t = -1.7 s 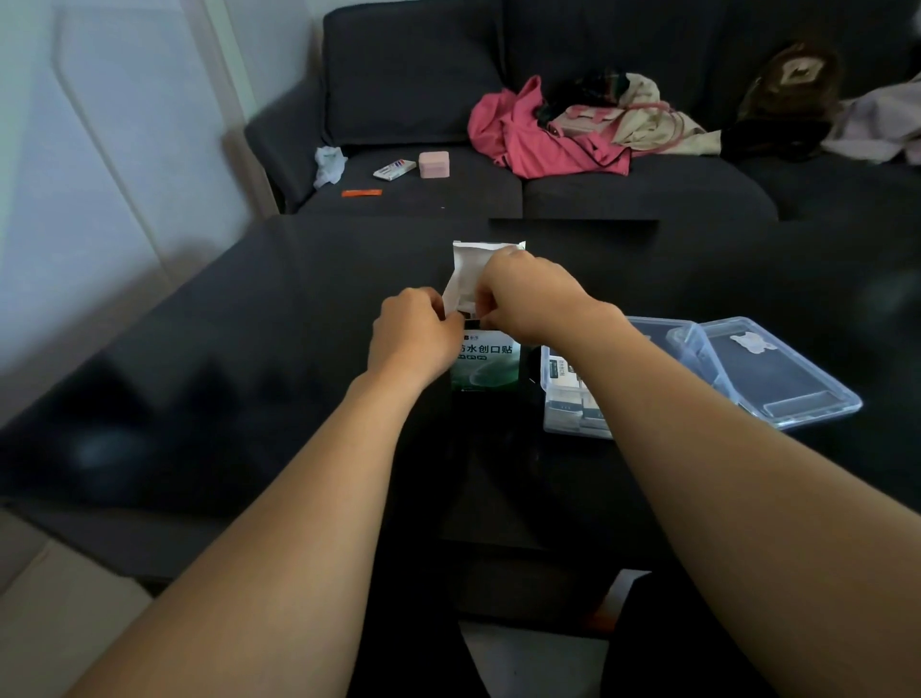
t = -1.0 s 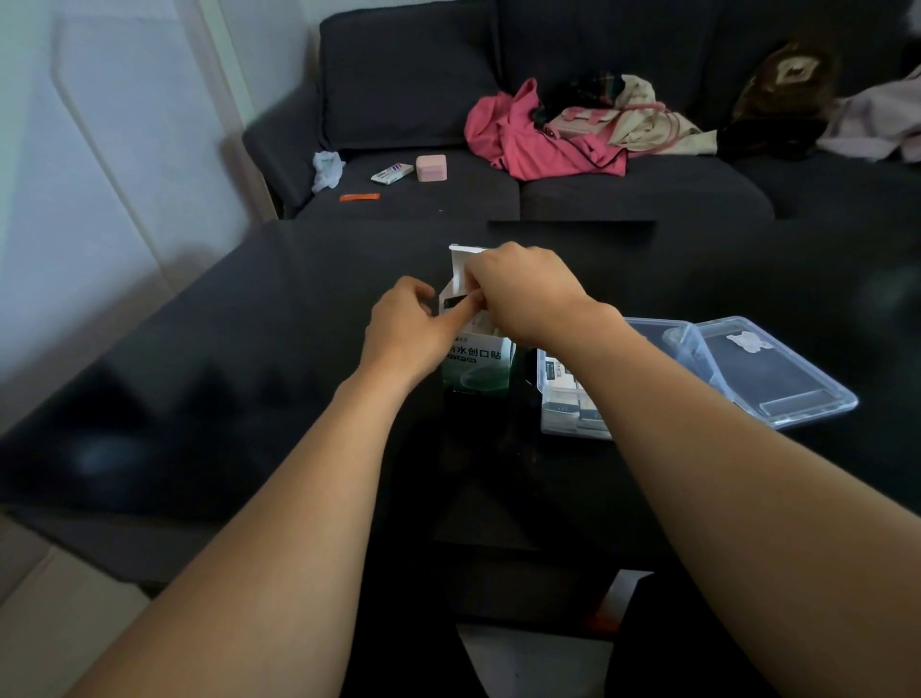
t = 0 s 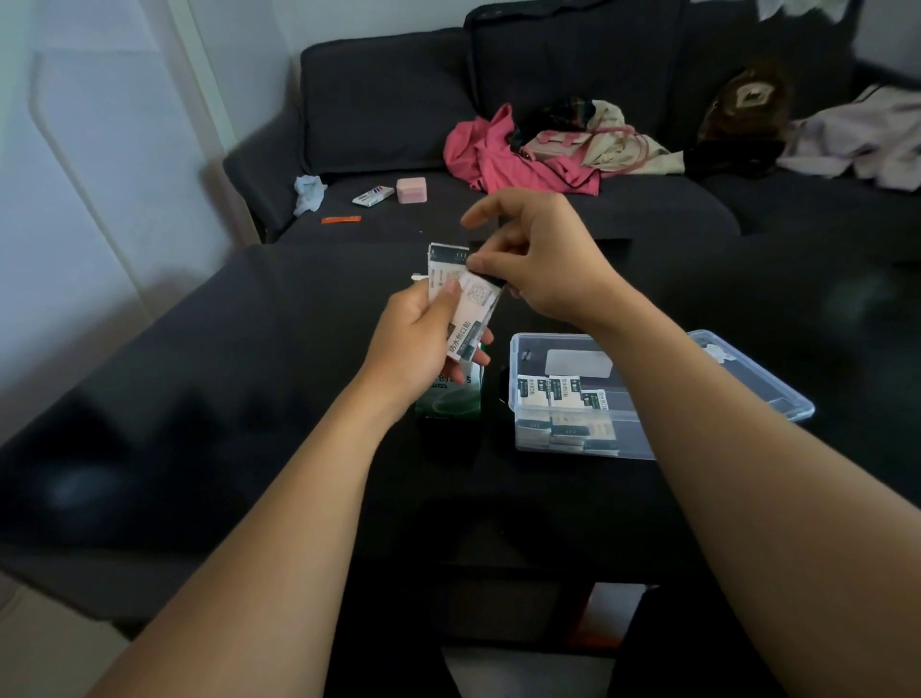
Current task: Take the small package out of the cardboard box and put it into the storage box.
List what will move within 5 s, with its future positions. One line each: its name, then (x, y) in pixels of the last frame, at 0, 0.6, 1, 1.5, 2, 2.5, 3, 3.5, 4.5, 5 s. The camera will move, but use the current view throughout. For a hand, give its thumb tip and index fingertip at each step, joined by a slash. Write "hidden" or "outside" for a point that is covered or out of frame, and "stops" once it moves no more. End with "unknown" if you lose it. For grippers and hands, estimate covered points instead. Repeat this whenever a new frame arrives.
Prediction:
bunch of wrapped bandages: (463, 302) (540, 329) (581, 336) (583, 315) (586, 316) (589, 352) (586, 345) (588, 338) (615, 381) (598, 397)
left hand: (448, 278)/(475, 301) (568, 356)/(558, 355) (592, 359)/(583, 351) (593, 301)/(593, 310) (574, 330)/(587, 320) (573, 307)/(610, 345) (556, 286)/(610, 344) (554, 292)/(602, 349) (584, 367)/(589, 388) (569, 388)/(565, 412)
right hand: (474, 263)/(471, 230) (549, 269)/(542, 279) (573, 327)/(565, 314) (577, 337)/(582, 333) (552, 277)/(564, 249) (571, 293)/(555, 312) (580, 300)/(552, 289) (596, 310)/(580, 289) (613, 372)/(610, 361) (604, 389)/(604, 386)

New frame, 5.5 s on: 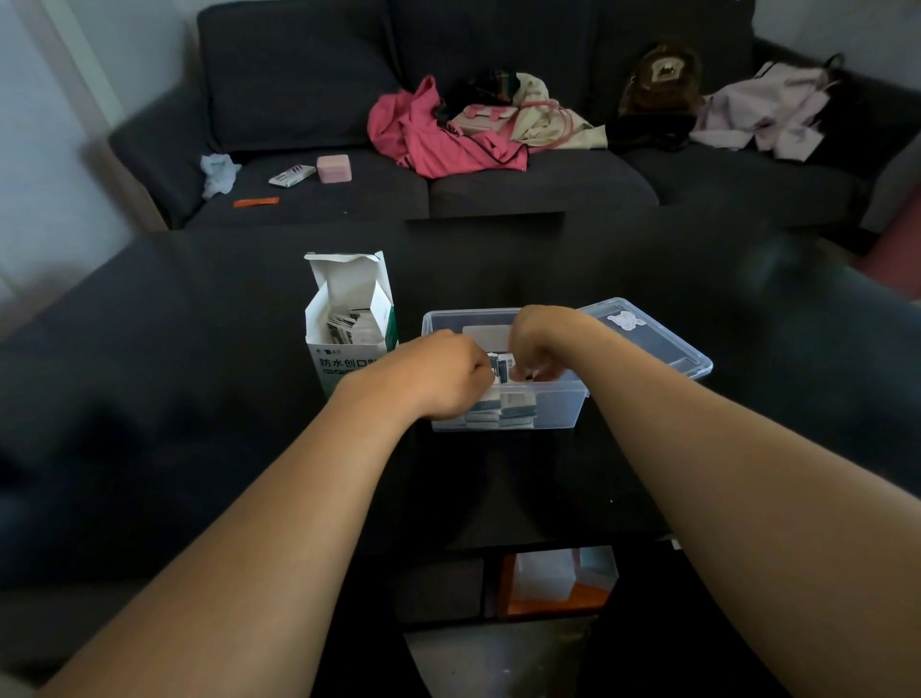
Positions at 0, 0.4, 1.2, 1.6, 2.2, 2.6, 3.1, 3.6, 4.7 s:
green and white cardboard box: (350, 345) (350, 345) (350, 345) (357, 359) (355, 359) (358, 361) (359, 362) (358, 363) (347, 332)
bunch of wrapped bandages: (507, 380) (508, 382) (479, 388) stops
bunch of wrapped bandages: hidden hidden hidden hidden hidden hidden hidden (355, 334) (354, 271)
left hand: (483, 364)/(467, 396) (482, 362)/(477, 395) (331, 298)/(299, 282) (320, 318)/(329, 329) (326, 314)/(329, 321) (322, 317)/(329, 324) (326, 316)/(332, 321) (326, 316)/(333, 323) (365, 267)/(364, 278)
right hand: (513, 368)/(522, 365) (503, 368)/(509, 357) (355, 307)/(354, 302) (369, 319)/(356, 311) (366, 320)/(359, 325) (356, 321)/(359, 327) (363, 321)/(369, 325) (366, 320)/(365, 323) (357, 243)/(354, 237)

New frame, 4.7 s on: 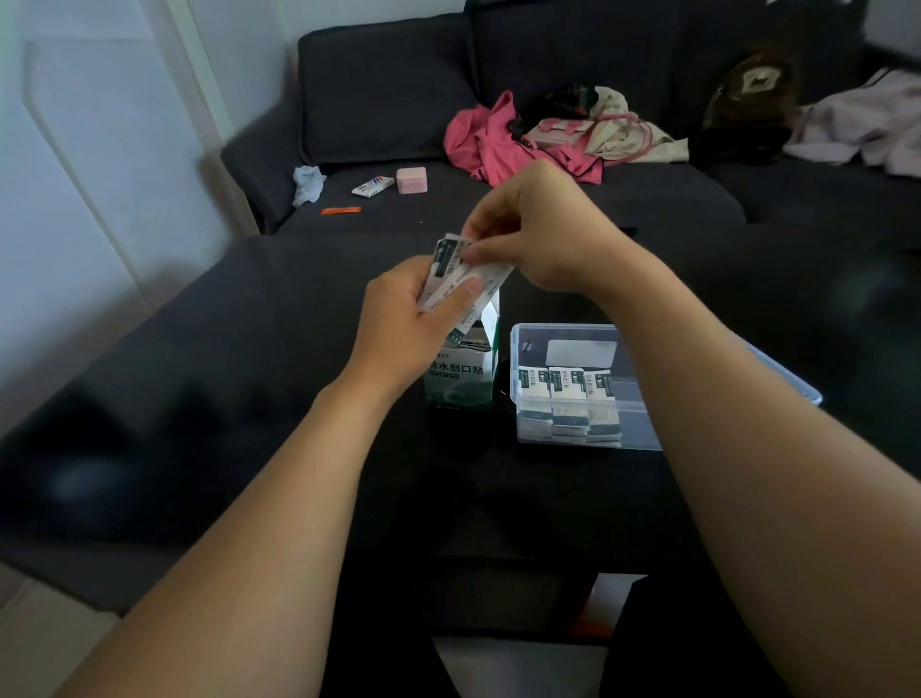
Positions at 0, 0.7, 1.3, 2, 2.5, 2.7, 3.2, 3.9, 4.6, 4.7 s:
bunch of wrapped bandages: (463, 282) (531, 312) (583, 333) (551, 318) (551, 322) (560, 329) (581, 325) (563, 311) (571, 300) (571, 302)
left hand: (475, 278)/(471, 288) (501, 283)/(556, 314) (576, 304)/(603, 328) (557, 307)/(573, 306) (550, 319)/(577, 317) (556, 302)/(590, 322) (609, 334)/(610, 318) (574, 322)/(586, 339) (597, 320)/(563, 303) (595, 319)/(560, 303)
right hand: (469, 256)/(467, 250) (548, 294)/(549, 294) (588, 306)/(579, 284) (595, 279)/(588, 260) (598, 280)/(588, 278) (598, 285)/(589, 287) (566, 259)/(561, 252) (545, 264)/(535, 279) (560, 304)/(559, 310) (559, 297)/(559, 311)

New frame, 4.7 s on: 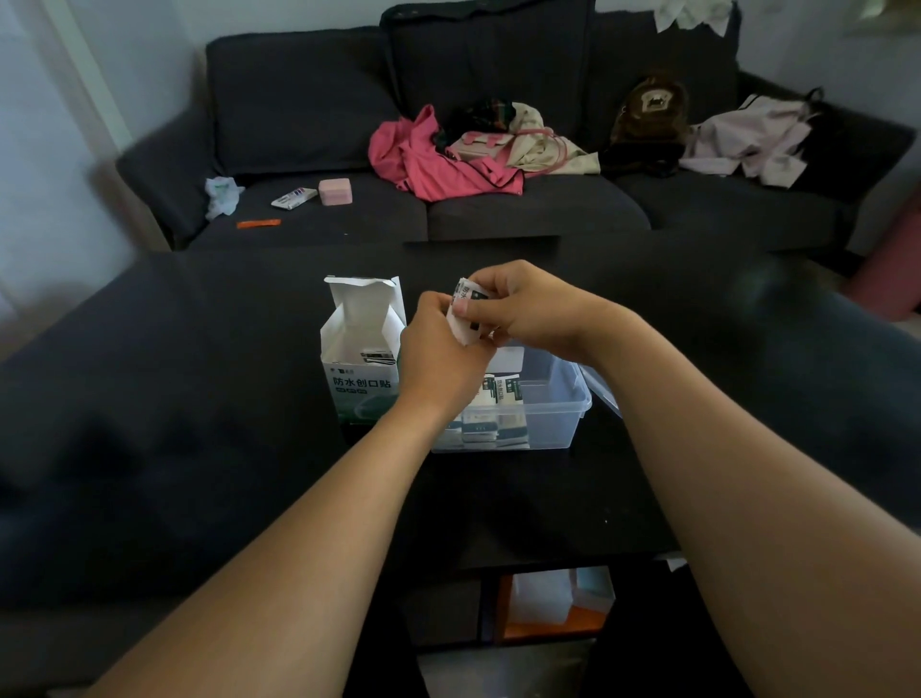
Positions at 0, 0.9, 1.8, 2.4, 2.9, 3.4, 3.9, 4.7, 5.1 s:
bunch of wrapped bandages: (468, 311) (513, 331) (510, 386) (502, 393) (502, 397) (500, 398) (517, 408) stops
left hand: (494, 327)/(461, 313) (510, 378)/(493, 346) (487, 388)/(466, 418) (492, 386)/(464, 419) (494, 386)/(468, 421) (490, 386)/(465, 419) (455, 307)/(461, 320) (335, 342)/(337, 372) (333, 334)/(331, 361)
right hand: (455, 307)/(459, 321) (518, 334)/(510, 328) (515, 394)/(509, 390) (511, 399)/(505, 389) (513, 406)/(508, 395) (510, 401)/(510, 393) (503, 367)/(510, 347) (398, 340)/(382, 333) (375, 349)/(379, 345)

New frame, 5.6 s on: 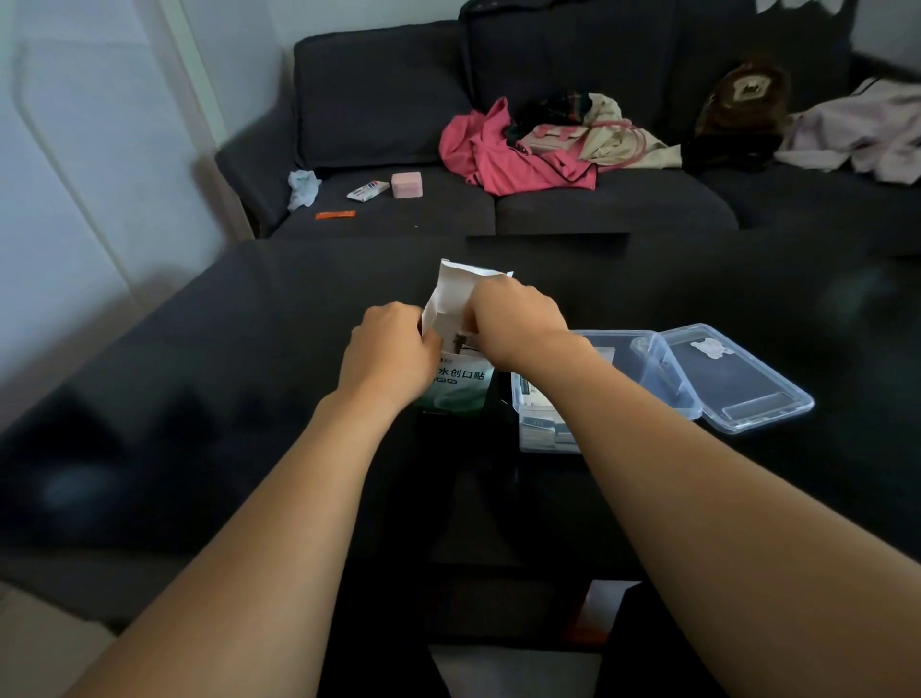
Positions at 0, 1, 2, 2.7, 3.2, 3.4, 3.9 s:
bunch of wrapped bandages: (466, 343) (511, 300) (597, 321) (651, 371) (640, 410) stops
left hand: (424, 327)/(421, 353) (494, 282)/(542, 306) (568, 293)/(602, 321) (612, 371)/(594, 402) (610, 385)/(596, 417) (614, 385)/(602, 411) (614, 386)/(598, 409)
right hand: (493, 329)/(479, 326) (523, 265)/(503, 249) (615, 290)/(589, 269) (655, 345)/(644, 346) (638, 377)/(627, 355) (634, 372)/(623, 352) (641, 372)/(641, 352)

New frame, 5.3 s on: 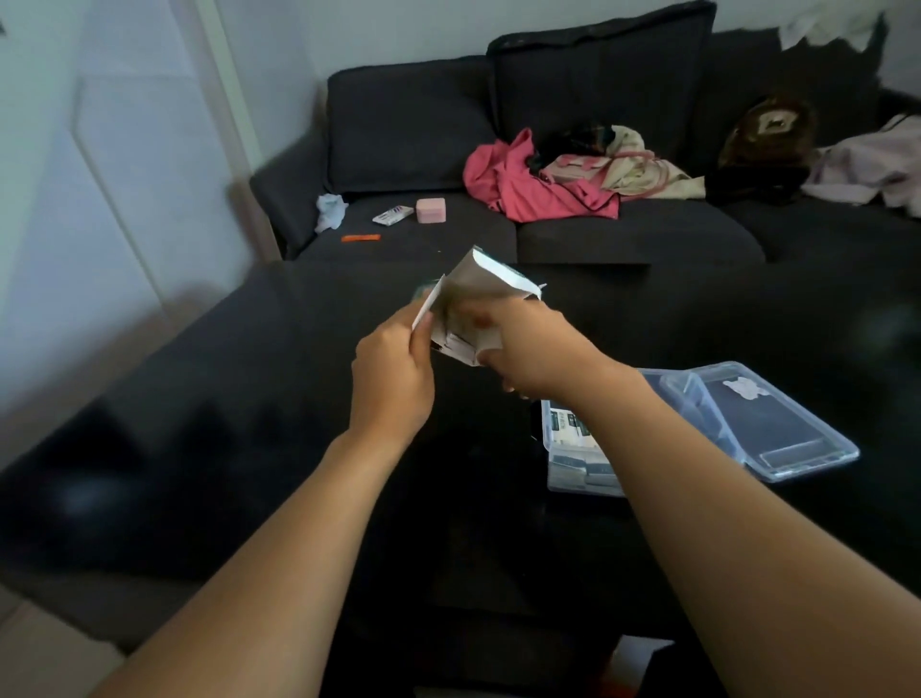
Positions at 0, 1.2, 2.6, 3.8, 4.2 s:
green and white cardboard box: (463, 309) (475, 324) (475, 346) (480, 349) (480, 381)
left hand: (423, 309)/(436, 307) (432, 313)/(442, 352) (432, 323)/(430, 358) (438, 321)/(437, 357) (455, 342)/(460, 377)
right hand: (492, 352)/(455, 307) (483, 377)/(440, 344) (481, 385)/(469, 360) (493, 370)/(487, 351) (501, 372)/(490, 378)

